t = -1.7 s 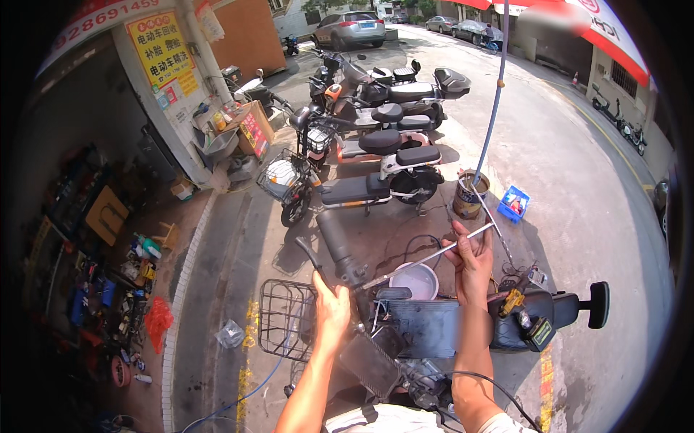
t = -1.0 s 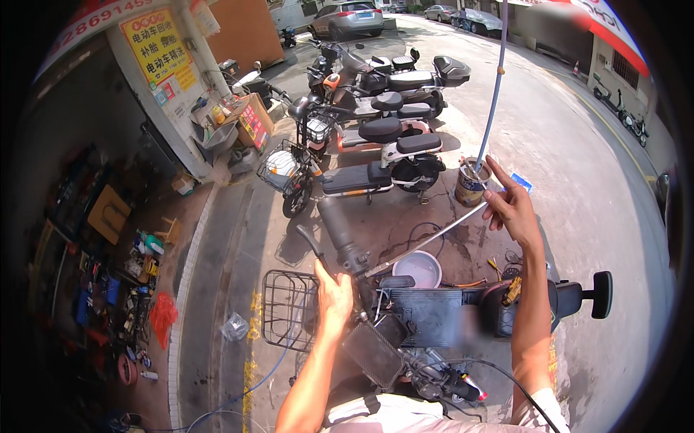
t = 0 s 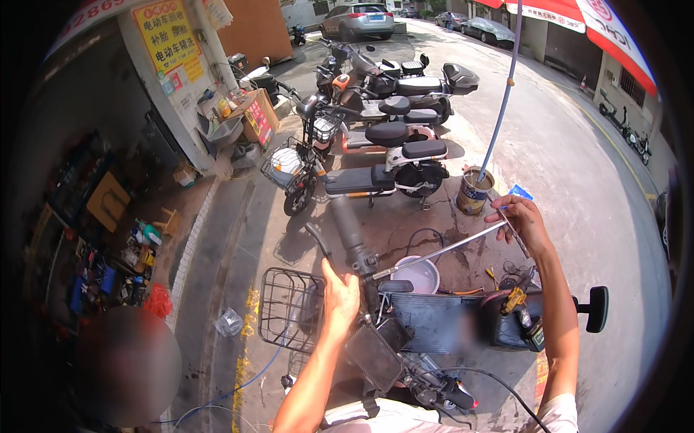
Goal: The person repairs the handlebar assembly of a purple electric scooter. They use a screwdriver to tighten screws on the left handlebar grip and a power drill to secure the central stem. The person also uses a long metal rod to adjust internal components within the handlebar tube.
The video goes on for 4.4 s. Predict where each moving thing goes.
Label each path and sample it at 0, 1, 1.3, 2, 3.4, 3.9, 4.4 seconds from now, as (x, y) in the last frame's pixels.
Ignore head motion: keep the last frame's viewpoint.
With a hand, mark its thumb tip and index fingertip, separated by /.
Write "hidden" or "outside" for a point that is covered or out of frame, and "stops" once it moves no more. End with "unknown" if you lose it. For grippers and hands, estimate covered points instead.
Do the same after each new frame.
right hand: (501, 206)/(494, 197) (509, 213)/(501, 197) (503, 217)/(499, 196) (495, 225)/(493, 216) (497, 215)/(493, 204) (508, 226)/(500, 196) (509, 223)/(503, 206)

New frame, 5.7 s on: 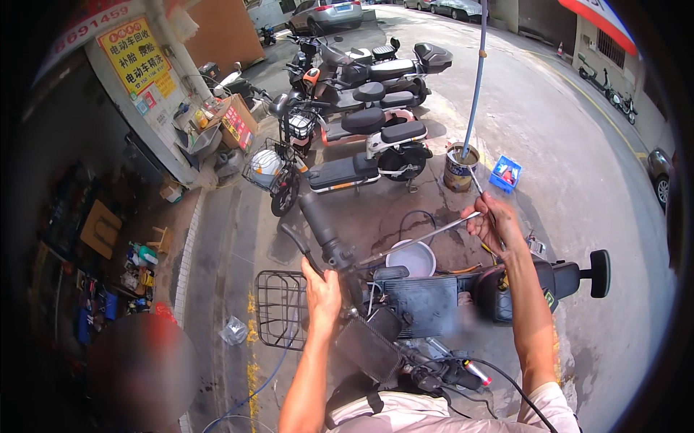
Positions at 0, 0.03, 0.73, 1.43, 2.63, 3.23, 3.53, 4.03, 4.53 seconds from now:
metal T-handle socket wrench: (425, 237) (424, 237) (423, 238) (424, 236) (423, 236) (419, 236) (423, 233) (418, 231) (412, 231)
left hand: (329, 268)/(303, 255) (330, 268)/(304, 255) (331, 269)/(306, 257) (330, 269)/(303, 256) (331, 269)/(303, 257) (336, 266)/(305, 257) (355, 269)/(309, 258) (353, 269)/(303, 258) (349, 269)/(301, 258)
right hand: (489, 190)/(488, 211) (488, 191)/(488, 211) (481, 195)/(482, 209) (479, 199)/(469, 188) (484, 201)/(475, 190) (478, 206)/(473, 195) (481, 199)/(473, 201) (466, 193)/(463, 182) (463, 195)/(462, 193)

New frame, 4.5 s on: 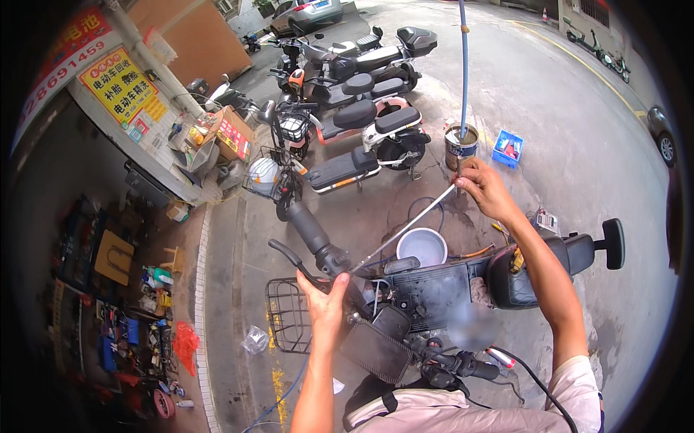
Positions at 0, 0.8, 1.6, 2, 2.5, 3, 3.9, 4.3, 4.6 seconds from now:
right hand: (458, 181)/(456, 180) (461, 194)/(453, 178) (468, 186)/(452, 169) (460, 184)/(462, 186) (473, 188)/(457, 171) (464, 184)/(465, 187) (464, 174)/(450, 173) (450, 166)/(437, 157) (479, 158)/(459, 164)

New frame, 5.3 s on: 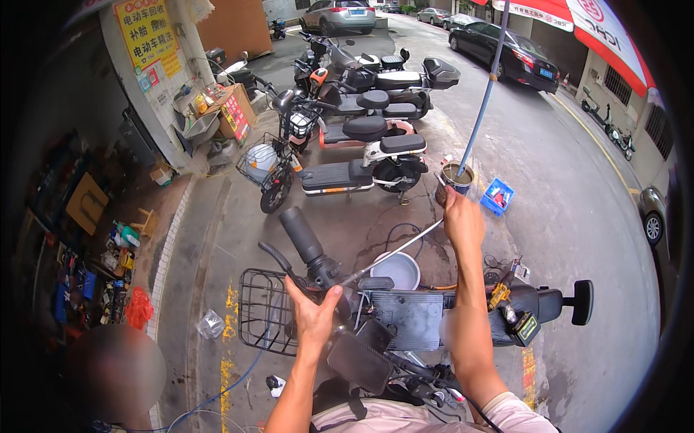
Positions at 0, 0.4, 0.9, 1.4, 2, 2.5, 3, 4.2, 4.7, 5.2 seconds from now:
metal T-handle socket wrench: (400, 248) (414, 240) (418, 257) (415, 253) (416, 255) (416, 254) (418, 253) (419, 255) (419, 250) (432, 249)
left hand: (340, 288)/(290, 278) (345, 284)/(295, 270) (338, 284)/(298, 267) (339, 287)/(295, 268) (341, 286)/(302, 268) (339, 285)/(299, 265) (343, 287)/(296, 267) (351, 294)/(295, 273) (352, 292)/(297, 270) (357, 292)/(301, 271)
right hand: (451, 189)/(452, 202) (466, 192)/(462, 202) (479, 209)/(472, 220) (475, 209)/(467, 219) (475, 209)/(467, 220) (489, 202)/(466, 199) (476, 209)/(477, 181) (473, 209)/(466, 177) (505, 188)/(488, 186) (506, 176)/(485, 207)

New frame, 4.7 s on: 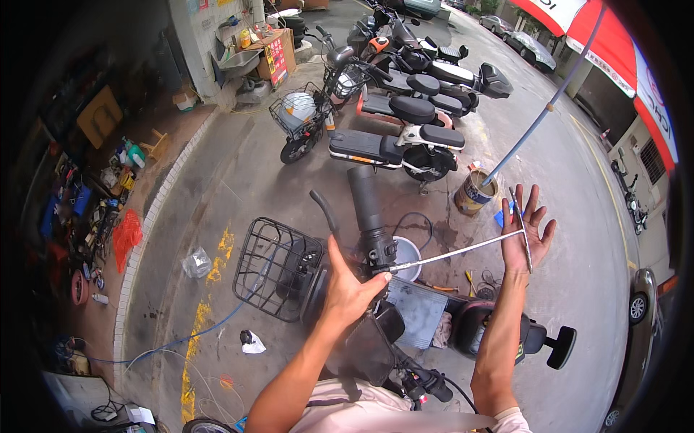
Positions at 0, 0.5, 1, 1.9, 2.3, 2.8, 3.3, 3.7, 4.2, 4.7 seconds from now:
metal T-handle socket wrench: (459, 251) (466, 253) (459, 254) (466, 289) (432, 333) (466, 269) (446, 261) (447, 258) (440, 251) (420, 268)
left hand: (384, 276)/(328, 237) (391, 277)/(332, 238) (390, 276)/(330, 238) (397, 279)/(341, 238) (395, 282)/(345, 239) (379, 276)/(336, 232) (367, 274)/(328, 228) (363, 274)/(324, 228) (364, 276)/(322, 233) (367, 285)/(322, 240)
right hand: (554, 221)/(542, 213) (555, 209)/(527, 230) (539, 217)/(516, 224) (508, 274)/(513, 290) (485, 275)/(483, 295) (534, 252)/(520, 268) (510, 244)/(495, 259) (511, 236)/(497, 251) (511, 226)/(489, 233) (474, 245)/(467, 263)

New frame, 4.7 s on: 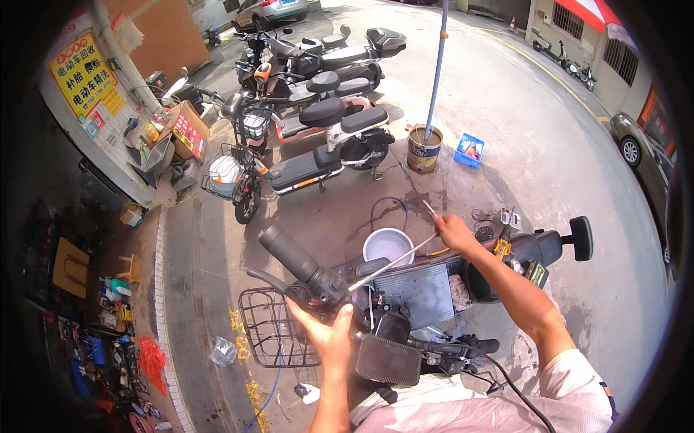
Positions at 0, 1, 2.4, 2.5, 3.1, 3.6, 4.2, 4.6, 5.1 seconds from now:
metal T-handle socket wrench: (398, 260) (408, 238) (424, 239) (426, 238) (419, 238) (428, 246) (444, 238) (480, 293) (458, 294)
left hand: (349, 310)/(290, 292) (357, 313)/(293, 301) (360, 298)/(301, 283) (361, 297)/(301, 283) (362, 298)/(300, 286) (364, 300)/(306, 286) (356, 300)/(302, 279) (337, 302)/(291, 281) (335, 300)/(297, 278)
right hand: (435, 211)/(439, 230) (443, 154)/(443, 183) (478, 155)/(473, 187) (478, 156)/(474, 188) (486, 160)/(465, 179) (474, 158)/(475, 191) (488, 185)/(492, 205) (486, 298)/(480, 290) (456, 326)/(457, 313)

